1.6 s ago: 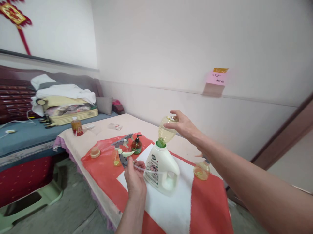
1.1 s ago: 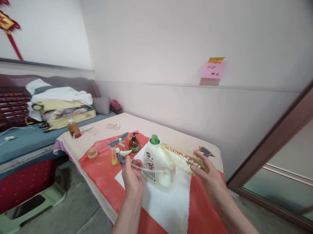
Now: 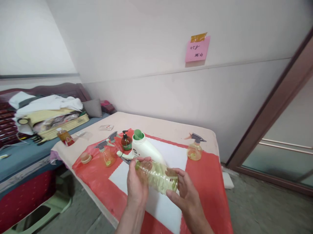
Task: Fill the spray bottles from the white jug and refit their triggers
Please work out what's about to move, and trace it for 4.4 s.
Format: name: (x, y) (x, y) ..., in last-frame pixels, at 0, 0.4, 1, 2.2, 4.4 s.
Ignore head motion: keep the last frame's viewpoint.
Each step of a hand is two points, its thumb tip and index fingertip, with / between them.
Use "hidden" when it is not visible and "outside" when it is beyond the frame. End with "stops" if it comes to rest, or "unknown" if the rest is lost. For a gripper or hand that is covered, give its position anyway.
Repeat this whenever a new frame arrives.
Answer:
ribbed yellow spray bottle: (157, 177) (159, 177) (157, 182) (154, 181) (114, 168)
grey and pale green spray trigger: (126, 157) (127, 157) (126, 160) (126, 159) (108, 153)
left hand: (136, 158)/(143, 159) (137, 158)/(143, 159) (137, 162)/(140, 162) (135, 160)/(139, 160) (117, 155)/(108, 157)
right hand: (168, 189)/(173, 172) (169, 189)/(173, 172) (171, 178)/(164, 177) (171, 182)/(167, 173) (180, 172)/(177, 170)

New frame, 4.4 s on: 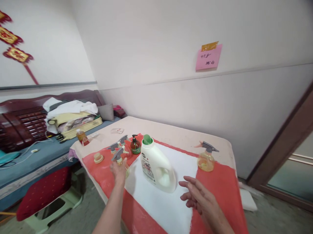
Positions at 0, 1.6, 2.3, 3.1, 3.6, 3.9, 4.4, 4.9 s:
grey and pale green spray trigger: (118, 155) (117, 148) stops
round yellow spray bottle: (206, 162) hidden (173, 199) (167, 193) (178, 174) (165, 144) (148, 128) (146, 127)
grey and peach spray trigger: (208, 148) hidden (157, 166) (132, 162) (109, 162) stops
left hand: (127, 157)/(118, 159) (171, 175)/(167, 163) (165, 171)/(169, 171) (141, 162)/(147, 160) (118, 157)/(123, 158) (121, 156)/(126, 156) stops

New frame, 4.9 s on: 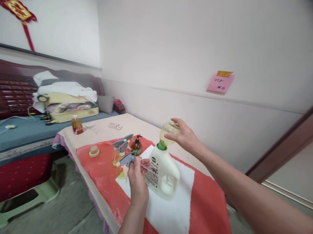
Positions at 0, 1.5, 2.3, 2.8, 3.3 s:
round yellow spray bottle: (169, 133) (190, 196) (179, 206) (155, 183) (147, 180)
grey and peach spray trigger: (127, 160) (161, 171) (157, 168) (134, 159) (138, 156)
left hand: (137, 157)/(141, 158) (171, 173)/(174, 172) (170, 174)/(172, 177) (146, 161)/(148, 161) (145, 160)/(140, 158)
right hand: (166, 134)/(171, 120) (187, 209)/(197, 189) (178, 227)/(179, 192) (185, 201)/(179, 189) (177, 187)/(177, 174)

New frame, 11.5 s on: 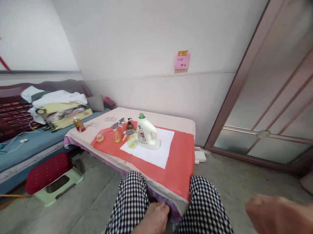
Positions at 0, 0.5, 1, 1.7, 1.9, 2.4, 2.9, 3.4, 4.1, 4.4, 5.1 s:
round yellow spray bottle: (132, 142) (132, 142) (132, 142) (132, 142) (132, 142) (132, 142) (134, 141) (145, 138) (155, 142) (153, 144) (150, 148)
grey and peach spray trigger: (129, 133) (129, 133) (129, 133) (129, 133) (129, 133) (129, 133) (129, 133) (137, 124) (144, 125) (137, 125) (123, 127)
left hand: (164, 214)/(167, 215) (166, 194)/(166, 204) (149, 169)/(156, 190) (148, 170)/(154, 188) (145, 165)/(152, 183) (137, 144)/(136, 146) (134, 135)/(129, 136) (142, 131)/(142, 130) (150, 129)/(150, 131) (142, 127)/(144, 129) (129, 126)/(130, 130)

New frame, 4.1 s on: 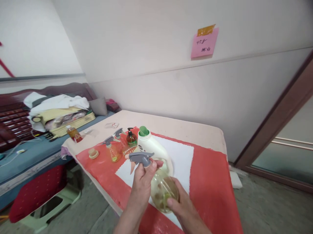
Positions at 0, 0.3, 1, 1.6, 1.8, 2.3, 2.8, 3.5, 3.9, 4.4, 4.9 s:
white jug with green spout: (155, 151) (155, 151) (155, 151) (155, 151) (153, 153) (192, 150) (200, 157) (213, 170) stops
round yellow spray bottle: (164, 192) (160, 186) (156, 183) (154, 187) stops
grey and peach spray trigger: (141, 159) (127, 158) (108, 156) (101, 157) (101, 156) (104, 156) (111, 155) (111, 155) (109, 155) stops
left hand: (154, 162)/(155, 161) (140, 156)/(144, 158) (120, 150)/(122, 155) (115, 149)/(119, 154) (115, 149)/(119, 154) (117, 149)/(122, 153) (123, 149)/(127, 153) (122, 149)/(126, 154) (120, 149)/(123, 154) stops
right hand: (166, 196)/(164, 179) (160, 201)/(168, 177) (152, 194)/(160, 177) (162, 180)/(165, 169) (149, 159)/(157, 150) (172, 155)/(197, 132) unknown

